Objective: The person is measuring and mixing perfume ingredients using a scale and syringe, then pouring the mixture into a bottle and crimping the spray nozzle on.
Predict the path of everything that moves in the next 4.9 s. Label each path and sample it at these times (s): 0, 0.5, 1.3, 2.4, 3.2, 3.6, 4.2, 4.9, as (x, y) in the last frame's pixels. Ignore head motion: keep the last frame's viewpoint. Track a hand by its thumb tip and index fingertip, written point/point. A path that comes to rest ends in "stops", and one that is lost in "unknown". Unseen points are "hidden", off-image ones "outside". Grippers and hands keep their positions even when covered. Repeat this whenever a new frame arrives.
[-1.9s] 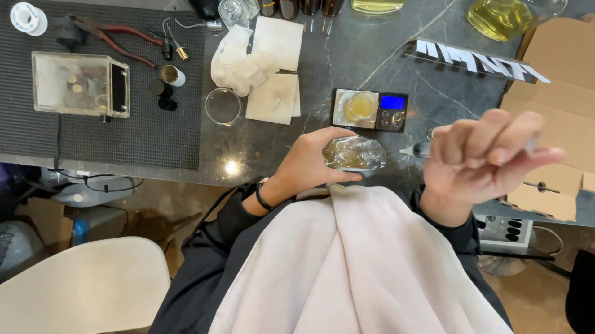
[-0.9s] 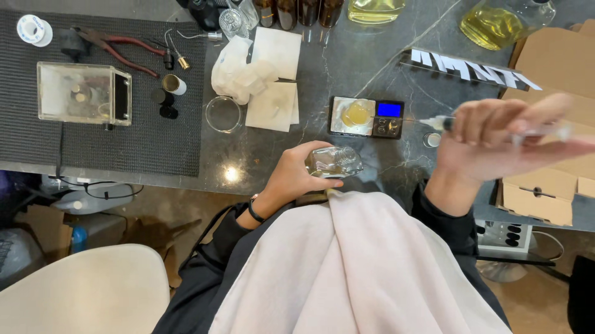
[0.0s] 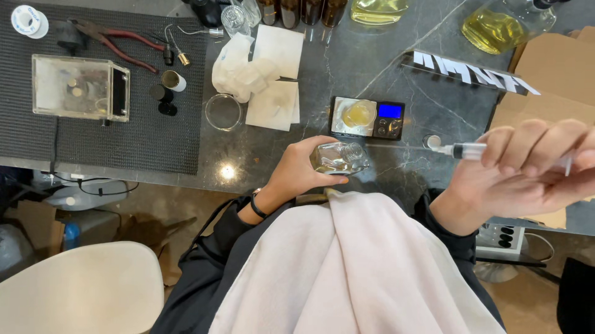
clear glass perfume oil bottle with blue label: (339, 158) (354, 169) (332, 162) (349, 162) (350, 166) (336, 164) (336, 163) (351, 172)
plastic syringe with long needle: (497, 153) (428, 155) (480, 128) (443, 156) (468, 152) (469, 125) (467, 125) (417, 165)
left hand: (345, 181)/(338, 144) (356, 194)/(354, 152) (338, 184)/(330, 149) (354, 186)/(349, 146) (353, 189)/(350, 151) (342, 186)/(335, 152) (342, 184)/(335, 149) (354, 197)/(353, 155)
right hand: outside/(560, 165) (479, 149)/(434, 161) (571, 147)/(509, 136) (511, 161)/(467, 168) (561, 153)/(507, 160) (551, 138)/(494, 128) (543, 129)/(501, 127) (465, 163)/(413, 176)

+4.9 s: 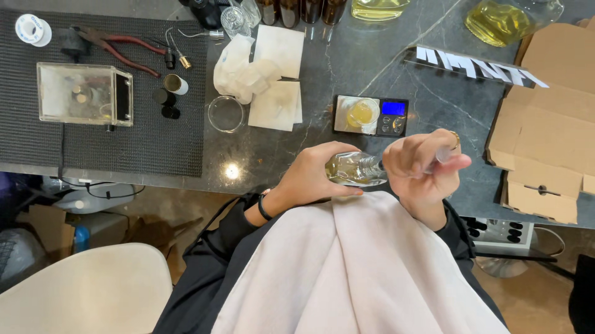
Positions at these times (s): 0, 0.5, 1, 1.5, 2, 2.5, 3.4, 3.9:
clear glass perfume oil bottle with blue label: (355, 169) (343, 164) (335, 162) (338, 160) (352, 167) (354, 172) (336, 165) (337, 162)
plastic syringe with long needle: (423, 160) (511, 161) (448, 118) (483, 134) (439, 164) (441, 163) (452, 116) (505, 148)
left hand: (359, 194)/(357, 152) (348, 185)/(343, 150) (341, 184)/(333, 149) (345, 183)/(336, 147) (356, 191)/(352, 150) (357, 194)/(355, 156) (344, 187)/(335, 150) (343, 184)/(336, 149)
right hand: (473, 157)/(419, 171) outside/(547, 179) (502, 109)/(465, 112) (565, 153)/(520, 139) (507, 171)/(459, 175) (516, 166)/(458, 165) (500, 111)/(479, 117) outside/(578, 148)

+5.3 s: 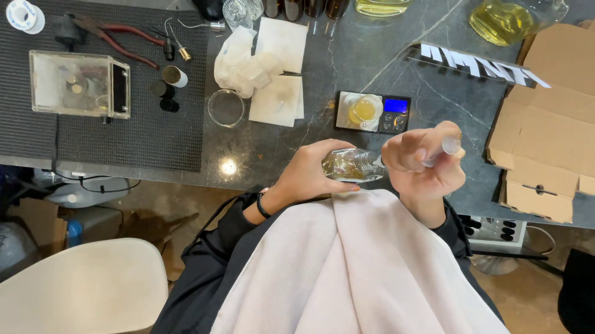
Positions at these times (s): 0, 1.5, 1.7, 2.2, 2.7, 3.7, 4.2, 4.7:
plastic syringe with long needle: (423, 153) (474, 105) (490, 121) (501, 194) (457, 183) (503, 138) (464, 113) (501, 162)
right hand: (459, 153)/(426, 157) (543, 109)/(505, 106) (574, 132)/(535, 129) (583, 222)/(541, 218) (512, 200)/(481, 198) (589, 175)/(541, 143) (529, 108)/(495, 104) (584, 180)/(543, 176)

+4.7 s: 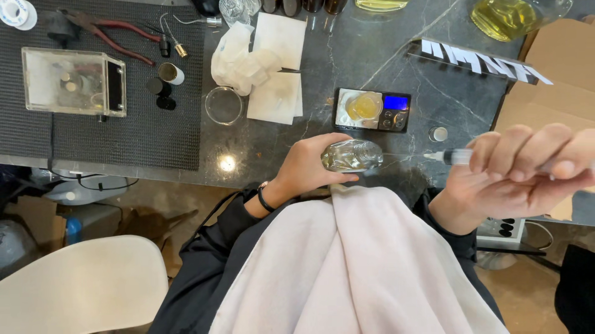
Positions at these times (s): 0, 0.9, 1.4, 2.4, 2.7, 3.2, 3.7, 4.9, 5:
plastic syringe with long needle: (502, 161) (435, 158) (530, 167) (463, 93) (471, 91) (454, 88) (455, 65) (270, 117) (264, 112)
left hand: (354, 178)/(349, 140) (363, 187)/(360, 146) (356, 182)/(355, 145) (334, 185)/(345, 134) (294, 147)/(299, 121) (272, 118)/(269, 105) (273, 114)/(270, 104) (235, 78)/(244, 67) (232, 87)/(241, 78)
right hand: (586, 179)/(544, 176) (475, 161)/(433, 167) outside/(578, 170) (511, 91)/(476, 91) (529, 91)/(486, 87) (495, 70)/(469, 73) (498, 47)/(460, 52) (253, 159)/(242, 158) (242, 148)/(240, 148)

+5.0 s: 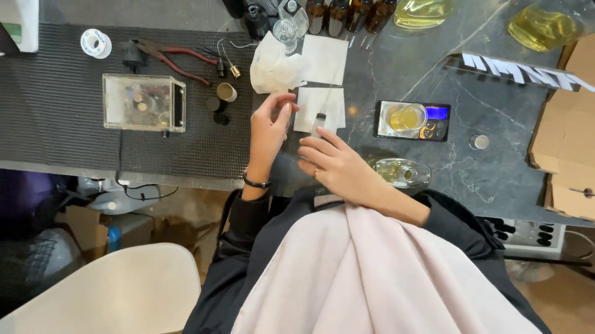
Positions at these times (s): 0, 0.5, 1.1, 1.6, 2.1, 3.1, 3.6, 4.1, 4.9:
clear glass perfume oil bottle with blue label: (401, 173) (401, 173) (401, 173) (398, 169) (387, 170) (488, 96) outside outside (502, 3)
plastic syringe with long needle: (318, 128) (323, 108) stops
small silver bottle cap: (480, 142) (480, 142) (480, 142) (438, 175) hidden hidden hidden hidden outside
left hand: (287, 106)/(295, 97) (297, 98)/(303, 87) (343, 138)/(351, 125) (389, 189)/(400, 145) (389, 190)/(400, 157) (362, 185)/(370, 163) (368, 178)/(377, 167) (367, 176)/(377, 166) (313, 114)/(310, 109)
right hand: (306, 162)/(301, 161) (312, 136)/(312, 140) (480, 146)/(475, 131) (439, 179)/(442, 158) (408, 181)/(406, 182) (490, 123)/(496, 59) outside (504, 8)/outside (445, 102)/(456, 66)

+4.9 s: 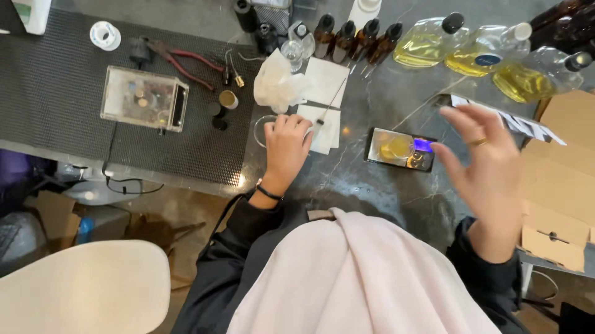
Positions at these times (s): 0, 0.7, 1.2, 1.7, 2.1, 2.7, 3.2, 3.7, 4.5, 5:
small glass beaker of yellow liquid: (395, 148) (395, 148) (395, 148) (395, 148) (398, 152) (397, 156) (391, 156) (371, 172) (137, 124) (126, 94)
tiny white magnetic stir bar: hidden hidden hidden (403, 156) (417, 155) hidden hidden hidden hidden hidden
left hand: (312, 133)/(310, 129) (314, 131)/(303, 126) (314, 136)/(303, 125) (375, 162)/(379, 127) (404, 170)/(409, 140) (404, 173)/(408, 143) (398, 172)/(399, 140) (380, 189)/(376, 158) (153, 134)/(123, 114) (134, 109)/(111, 76)
right hand: (433, 140)/(445, 110) (325, 138)/(322, 137) (329, 155)/(330, 148) (406, 160)/(406, 155) (422, 159)/(420, 155) (452, 175)/(454, 160) (421, 186)/(429, 163) (394, 195)/(410, 163) (279, 215)/(275, 194) (169, 160)/(177, 151)

